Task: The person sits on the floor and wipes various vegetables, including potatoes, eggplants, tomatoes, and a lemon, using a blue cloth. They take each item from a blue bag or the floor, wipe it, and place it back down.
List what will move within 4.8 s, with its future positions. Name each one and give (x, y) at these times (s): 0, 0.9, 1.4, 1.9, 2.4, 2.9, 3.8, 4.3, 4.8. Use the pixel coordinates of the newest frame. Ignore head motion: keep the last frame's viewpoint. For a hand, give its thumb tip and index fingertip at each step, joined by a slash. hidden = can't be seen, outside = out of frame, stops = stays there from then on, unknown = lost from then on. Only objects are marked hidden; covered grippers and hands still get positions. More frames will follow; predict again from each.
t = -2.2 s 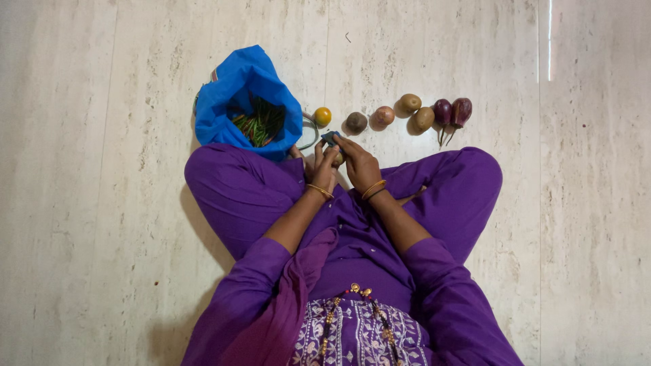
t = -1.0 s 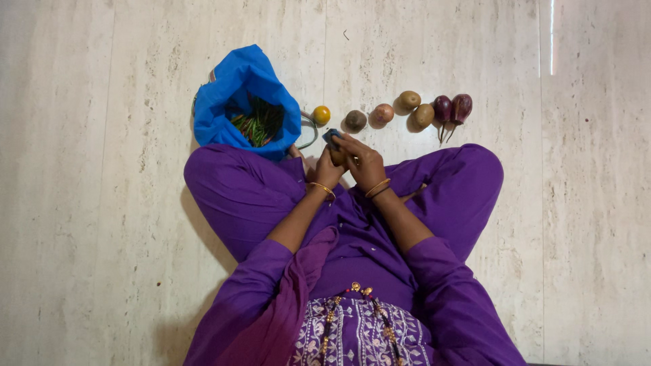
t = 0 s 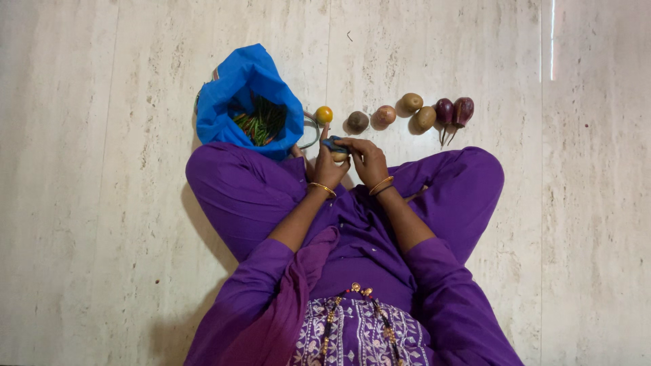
small blue cloth: (337, 145) (346, 136) (332, 148) (344, 140) (343, 138) (341, 138) (346, 131) (335, 141) (332, 140)
brown potato: (339, 156) (342, 148) (335, 158) (332, 143) (342, 149) (343, 154) (342, 147) (342, 155) (332, 153)
left hand: (349, 159)/(326, 125) (352, 157)/(338, 136) (345, 159)/(341, 152) (334, 141)/(331, 131) (352, 150)/(336, 137) (337, 143)/(343, 143) (352, 156)/(338, 135) (332, 142)/(338, 138) (324, 138)/(327, 138)
right hand: (352, 150)/(340, 139) (357, 143)/(349, 130) (346, 155)/(331, 144) (356, 147)/(347, 134) (355, 151)/(347, 136) (355, 148)/(346, 133) (355, 143)/(352, 129) (351, 152)/(342, 137) (345, 153)/(336, 141)

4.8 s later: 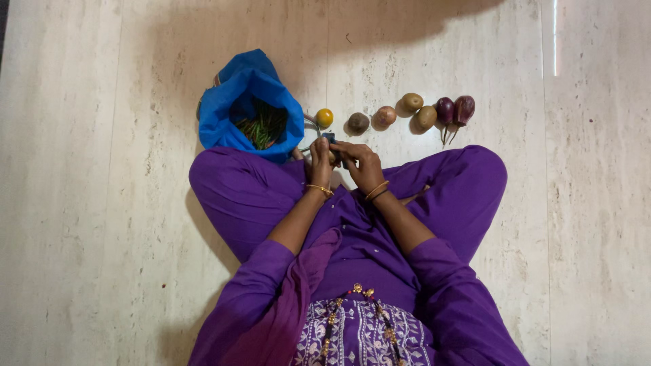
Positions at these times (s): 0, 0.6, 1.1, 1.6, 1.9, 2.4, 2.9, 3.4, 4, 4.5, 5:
small blue cloth: (331, 142) (324, 142) (334, 140) (338, 132) (343, 141) (381, 115) (430, 87) (443, 87) (393, 122) stops
brown potato: (332, 156) (328, 156) (331, 151) (346, 146) (330, 144) (371, 118) (420, 95) stops
left hand: (323, 141)/(326, 140) (312, 141)/(332, 144) (319, 144)/(328, 140) (330, 144)/(338, 141) (326, 152)/(320, 140) (346, 151)/(343, 144) (348, 155)/(347, 150) (284, 120)/(282, 122) (287, 134)/(274, 103) (285, 103)/(277, 81) (278, 103)/(262, 79)
right hand: (343, 155)/(335, 143) (339, 156)/(331, 143) (346, 150)/(338, 138) (356, 150)/(351, 139) (342, 153)/(341, 135) (370, 128)/(384, 110) (427, 97)/(435, 89) (442, 93)/(448, 91) (397, 128)/(399, 122) stops

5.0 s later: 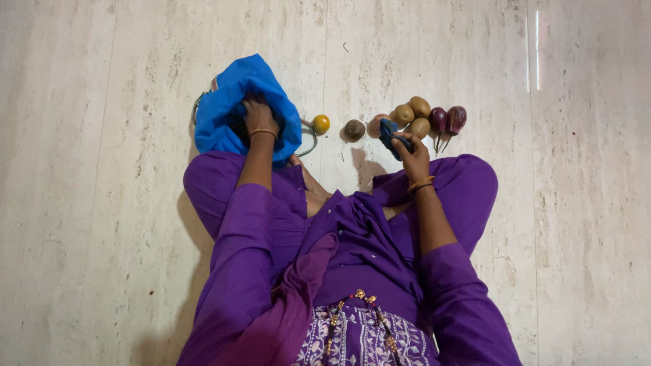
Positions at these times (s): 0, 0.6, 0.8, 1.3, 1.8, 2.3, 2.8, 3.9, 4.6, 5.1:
small blue cloth: (392, 136) (377, 142) (357, 157) (358, 160) (328, 174) (355, 158) (332, 174) (353, 159) (361, 156) (342, 169)
small purple eggplant: hidden (294, 133) (336, 163) (349, 172) (331, 163) (347, 171) (330, 157) (349, 173) (345, 165) (328, 158)
left hand: (274, 114)/(257, 89) (284, 119)/(285, 119) (328, 153)/(333, 153) (340, 159)/(349, 161) (315, 154)/(330, 168) (335, 157)/(348, 167) (315, 153)/(326, 154) (340, 164)/(347, 166) (345, 161)/(343, 160) (318, 153)/(327, 151)
right hand: (394, 142)/(396, 135) (389, 139)/(382, 142) (358, 165)/(364, 154) (358, 164)/(359, 156) (338, 183)/(328, 167) (358, 163)/(356, 151) (341, 178)/(333, 164) (357, 163)/(354, 148) (359, 161)/(361, 143) (338, 177)/(336, 160)

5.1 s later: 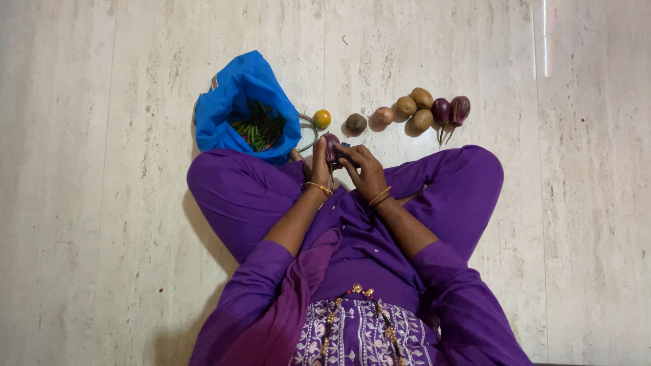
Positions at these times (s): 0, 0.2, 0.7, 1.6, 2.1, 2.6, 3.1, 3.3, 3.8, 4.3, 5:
small blue cloth: (344, 154) (340, 155) (364, 148) (366, 141) (356, 145) (340, 150) (362, 140) (350, 145) (356, 144) (341, 150) (343, 127)
small purple eggplant: (331, 146) (339, 149) (344, 150) (353, 154) (347, 159) (343, 154) (352, 154) (338, 152) (350, 156) (345, 155) (347, 129)
left hand: (321, 141)/(330, 139) (326, 139)/(341, 152) (332, 143)/(341, 138) (358, 158)/(345, 144) (351, 153)/(350, 145) (332, 147)/(340, 147) (341, 145)/(354, 150) (325, 142)/(342, 145) (338, 142)/(354, 149) (332, 140)/(347, 145) (332, 117)/(345, 117)
right hand: (340, 162)/(337, 145) (341, 161)/(337, 143) (358, 151)/(358, 135) (369, 145)/(368, 133) (363, 149)/(361, 137) (347, 161)/(344, 147) (366, 147)/(366, 135) (356, 154)/(356, 140) (363, 150)/(359, 137) (351, 156)/(343, 143) (356, 133)/(347, 119)

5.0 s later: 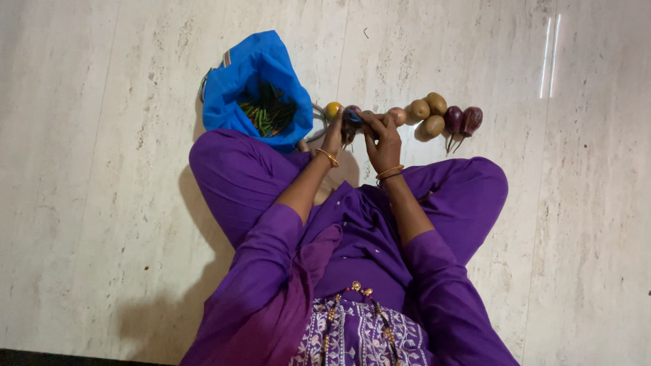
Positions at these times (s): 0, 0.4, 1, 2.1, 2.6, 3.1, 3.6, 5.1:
small blue cloth: (353, 119) (356, 124) (360, 122) (369, 121) (376, 120) (364, 121) (361, 123) (359, 127)
small purple eggplant: (351, 121) (344, 124) (350, 127) (357, 129) (364, 128) (361, 137) (349, 130) (353, 137)
left hand: (338, 107)/(350, 108) (332, 112)/(347, 118) (339, 114)/(356, 123) (357, 124)/(360, 118) (355, 123)/(359, 115) (353, 123)/(358, 127) (339, 117)/(351, 119) (343, 121)/(358, 130)
right hand: (365, 126)/(360, 111) (362, 134)/(362, 122) (368, 132)/(369, 121) (371, 133)/(371, 118) (377, 131)/(381, 116) (374, 134)/(370, 119) (362, 138)/(359, 123) (364, 142)/(352, 129)

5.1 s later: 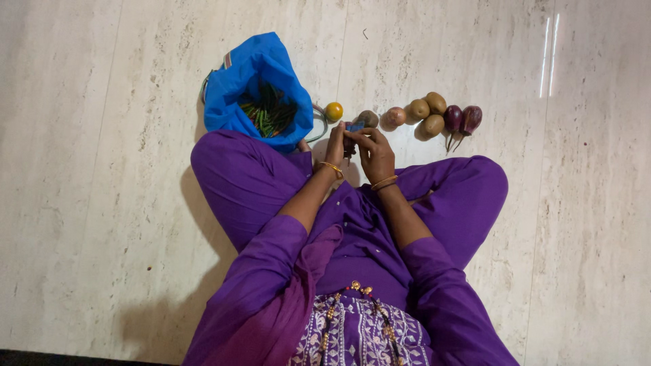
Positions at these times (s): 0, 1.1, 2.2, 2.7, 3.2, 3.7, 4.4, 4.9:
small blue cloth: (355, 128) (366, 131) (371, 148) (376, 145) (496, 127) (500, 135) (408, 104) (375, 97)
small purple eggplant: (349, 138) (360, 145) (358, 134) (365, 132) (489, 113) (490, 125) (475, 121) (475, 121)
left hand: (340, 122)/(354, 131) (351, 126)/(365, 136) (352, 128)/(355, 117) (358, 136)/(356, 118) (351, 133)/(348, 115) (354, 127)/(359, 117) (276, 126)/(268, 101) (273, 131)/(268, 104)
right hand: (361, 143)/(348, 130) (371, 136)/(364, 124) (357, 148)/(362, 143) (358, 144)/(368, 137) (475, 114)/(493, 121) (482, 133)/(498, 132) (414, 111)/(407, 94) (381, 105)/(371, 90)

